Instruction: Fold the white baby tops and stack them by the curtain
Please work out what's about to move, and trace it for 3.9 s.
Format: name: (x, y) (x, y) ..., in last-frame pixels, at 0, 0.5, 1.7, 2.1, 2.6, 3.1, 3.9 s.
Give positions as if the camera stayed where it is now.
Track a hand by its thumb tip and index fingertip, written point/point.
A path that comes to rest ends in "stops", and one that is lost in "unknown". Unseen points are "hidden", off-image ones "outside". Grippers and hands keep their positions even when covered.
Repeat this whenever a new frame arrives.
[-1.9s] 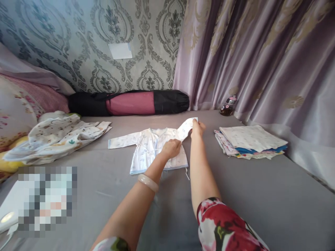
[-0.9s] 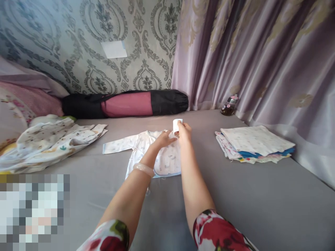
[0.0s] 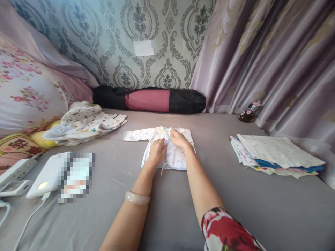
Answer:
left hand: (165, 145)/(167, 141) (161, 144)/(165, 140) (162, 144)/(164, 140) (162, 144)/(165, 140) (160, 144)/(162, 141) (152, 141)/(155, 141) (124, 140)/(122, 139)
right hand: (171, 133)/(168, 131) (164, 135)/(165, 132) (172, 133)/(175, 128) (172, 134)/(174, 130) (179, 134)/(184, 130) (161, 135)/(164, 128) (132, 136)/(131, 135)

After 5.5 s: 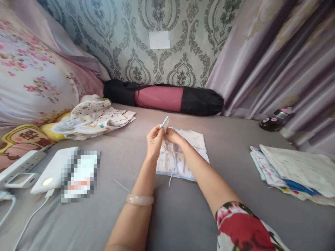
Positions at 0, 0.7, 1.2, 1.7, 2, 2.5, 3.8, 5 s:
left hand: (165, 127)/(164, 125) (160, 145)/(166, 137) (161, 144)/(165, 138) (175, 136)/(175, 131) (181, 137)/(178, 133) (178, 138)/(175, 132) (176, 139)/(176, 133) (168, 129)/(168, 128)
right hand: (161, 133)/(161, 134) (182, 135)/(186, 127) (187, 138)/(188, 133) (193, 135)/(190, 131) (184, 139)/(182, 134) (181, 139)/(180, 134) stops

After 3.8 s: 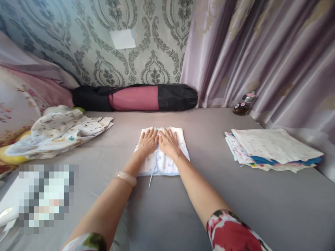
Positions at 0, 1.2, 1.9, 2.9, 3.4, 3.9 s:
left hand: (157, 138)/(157, 131) (149, 129)/(149, 129) (169, 126)/(171, 125) (154, 145)/(157, 140) (155, 162)/(156, 151) (153, 163)/(152, 151)
right hand: (160, 137)/(160, 132) (159, 137)/(160, 132) (159, 137)/(165, 130) (158, 136)/(163, 130) (159, 161)/(160, 149) (167, 159)/(167, 147)

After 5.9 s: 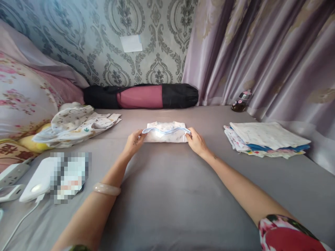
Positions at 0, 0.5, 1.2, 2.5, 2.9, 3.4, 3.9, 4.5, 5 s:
left hand: (146, 133)/(146, 137) (148, 125)/(149, 126) unknown
right hand: (187, 134)/(185, 131) (185, 124)/(185, 124) (186, 124)/(186, 124) (166, 128)/(164, 123) (165, 129)/(163, 124) (167, 127)/(168, 122) (175, 126)/(178, 121) stops

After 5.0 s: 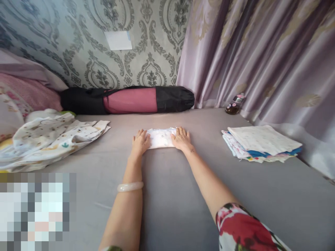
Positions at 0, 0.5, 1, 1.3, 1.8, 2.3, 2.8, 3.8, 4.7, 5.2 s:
left hand: (148, 136)/(148, 131) (140, 134)/(142, 131) (138, 133)/(140, 132) (136, 134)/(139, 132) (131, 134)/(133, 131) (130, 135)/(134, 131) (138, 135)/(142, 130) (153, 137)/(156, 132) (154, 135)/(156, 135) (149, 135)/(150, 131)
right hand: (172, 134)/(177, 128) (165, 134)/(167, 129) (153, 139)/(153, 132) (152, 138)/(153, 131) (145, 138)/(149, 131) (138, 139)/(140, 132) (148, 139)/(148, 132) (158, 135)/(158, 130) (174, 132)/(169, 131) (176, 135)/(174, 130)

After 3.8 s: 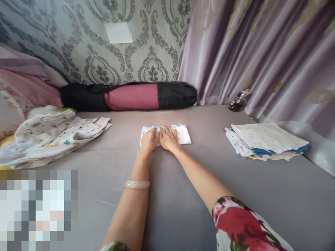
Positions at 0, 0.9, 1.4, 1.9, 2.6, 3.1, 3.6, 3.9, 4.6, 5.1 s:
white baby top with blue trim: (166, 135) (169, 136) (166, 135) (166, 135) (168, 130) (173, 157) (170, 159) stops
left hand: (155, 134)/(158, 129) (156, 132)/(159, 132) (151, 132)/(152, 128) (151, 132)/(151, 130) (152, 126)/(149, 124) (144, 162)/(154, 159) (135, 175)/(156, 163) (145, 169)/(155, 161) (168, 155)/(168, 146) (168, 155)/(169, 147)
right hand: (160, 133)/(160, 127) (177, 130)/(172, 128) (179, 133)/(177, 127) (174, 130)/(176, 126) (188, 124)/(186, 122) (199, 157)/(191, 159) (199, 163)/(190, 164) (199, 162)/(189, 162) (171, 156)/(168, 145) (171, 156)/(168, 146)

